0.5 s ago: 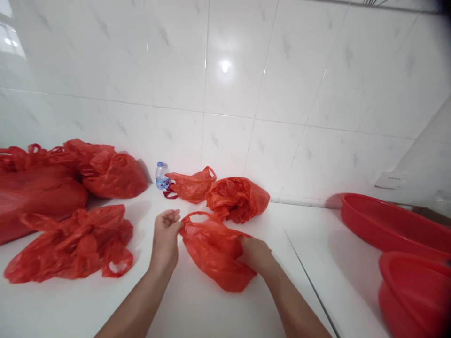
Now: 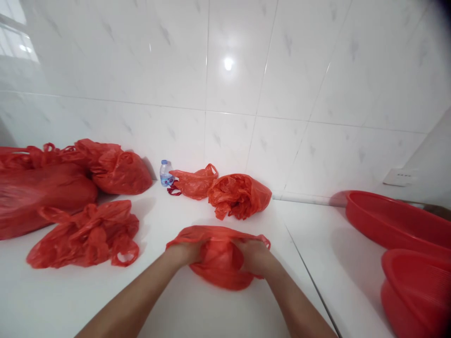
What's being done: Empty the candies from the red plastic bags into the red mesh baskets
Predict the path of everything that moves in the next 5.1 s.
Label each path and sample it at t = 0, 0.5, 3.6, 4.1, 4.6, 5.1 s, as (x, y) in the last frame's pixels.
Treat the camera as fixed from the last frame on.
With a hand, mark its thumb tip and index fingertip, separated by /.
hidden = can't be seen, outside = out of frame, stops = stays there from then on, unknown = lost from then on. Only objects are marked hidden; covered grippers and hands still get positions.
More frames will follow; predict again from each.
red plastic bag: (220, 256) (228, 264) (232, 253) (229, 257) (229, 258) (223, 262)
red mesh basket: (419, 296) (419, 296) hidden (300, 283) stops
handful of wrapped candies: hidden hidden hidden hidden (380, 251) (238, 257)
right hand: (242, 268)/(231, 243) (239, 248)/(233, 238) unknown

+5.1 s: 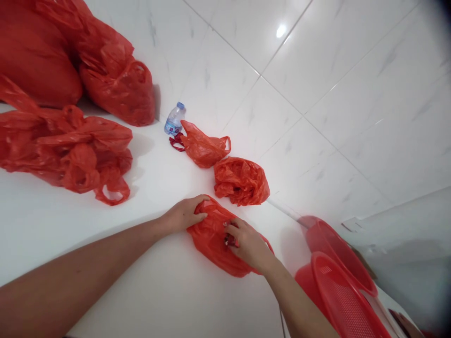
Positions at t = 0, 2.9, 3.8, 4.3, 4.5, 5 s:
red plastic bag: (220, 239) (232, 237) (226, 235) (261, 227) (268, 240) (276, 269)
left hand: (205, 214)/(213, 201) (214, 227)/(218, 202) (208, 212)/(212, 185) (227, 170)/(223, 153) (240, 160)/(239, 144) (293, 187)/(288, 167)
right hand: (235, 243)/(223, 235) (317, 264)/(322, 274) (268, 255)/(279, 250) (341, 242)/(333, 249) (354, 227)/(343, 228) (328, 214)/(301, 204)

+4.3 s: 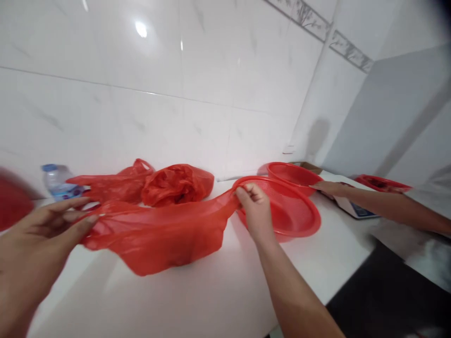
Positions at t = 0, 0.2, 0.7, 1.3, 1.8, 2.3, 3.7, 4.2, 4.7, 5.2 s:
red plastic bag: (168, 235) (156, 251) (133, 286) (151, 280) (165, 261) (168, 258) (163, 287) outside outside outside
left hand: (103, 213)/(92, 199) (82, 205)/(72, 190) (124, 198)/(119, 181) (152, 228)/(161, 216) (150, 214)/(147, 224) (152, 231)/(151, 237) unknown
right hand: (238, 190)/(240, 198) (233, 174)/(231, 179) (193, 187)/(177, 193) (155, 202)/(163, 222) (166, 224)/(153, 216) (172, 209)/(159, 207) (169, 279)/(167, 276) (179, 253)/(170, 241) (174, 227)/(173, 210) (170, 226)/(165, 210)

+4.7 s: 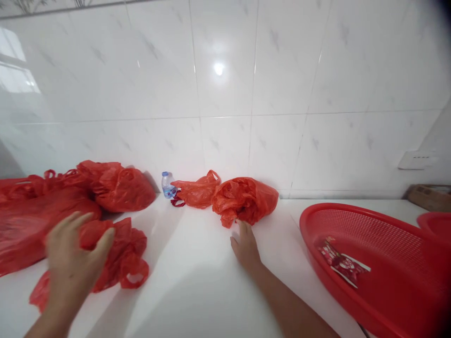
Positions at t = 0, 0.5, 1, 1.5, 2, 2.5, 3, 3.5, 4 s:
red plastic bag: hidden (230, 221) (239, 239) (246, 253) (257, 277) (235, 252) (215, 232) (258, 254) (239, 256)
left hand: (114, 226)/(100, 215) (231, 212)/(237, 210) (228, 207)/(226, 203) (223, 215)/(224, 203) (245, 285)/(237, 235) (240, 256)/(233, 244) (202, 233)/(203, 232) (230, 253)/(227, 265) (242, 266)/(247, 269)
right hand: (236, 238)/(235, 220) (232, 235)/(228, 219) (250, 262)/(259, 274) (267, 273)/(267, 253) (271, 259)/(266, 243) (257, 261)/(255, 269) (282, 244)/(279, 248) unknown

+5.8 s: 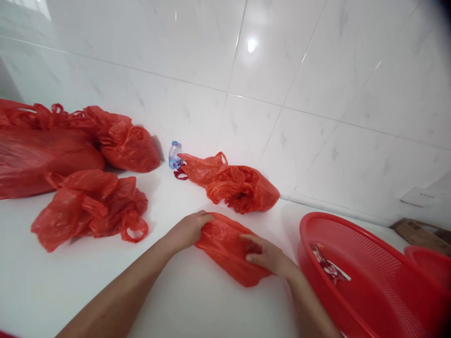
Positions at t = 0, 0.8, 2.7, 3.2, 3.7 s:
red plastic bag: (231, 248) (230, 244) (241, 247) (235, 248) (235, 244)
red mesh basket: (366, 277) (366, 277) (366, 277) (366, 277) (388, 298)
handful of wrapped candies: (330, 267) (330, 267) (299, 228) (234, 236) (234, 236)
left hand: (194, 230)/(216, 224) (214, 214)/(212, 209) (212, 215)/(210, 217) stops
right hand: (244, 243)/(242, 232) (237, 251)/(236, 231) (299, 235)/(296, 232) (255, 239)/(242, 219) (348, 334)/(316, 276)

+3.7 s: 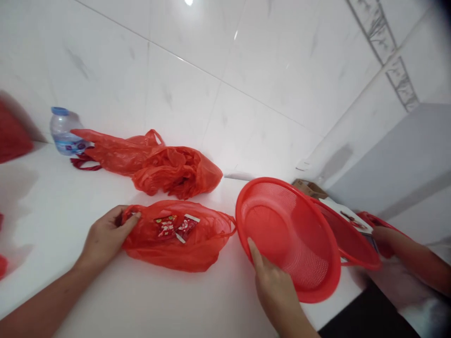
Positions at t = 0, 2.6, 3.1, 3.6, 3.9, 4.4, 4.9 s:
red plastic bag: (176, 237) (176, 236) (172, 236) (137, 230) (142, 229) (170, 229) (169, 229)
red mesh basket: (288, 238) (265, 188) stops
red mesh basket: (347, 235) hidden (329, 273) (237, 244) (261, 220) (286, 222) (286, 222)
left hand: (140, 214)/(138, 215) (139, 216)/(139, 215) (122, 209)/(124, 210) (80, 208)/(81, 209) (91, 208)/(91, 207) (147, 216)/(145, 219) (146, 214)/(142, 218)

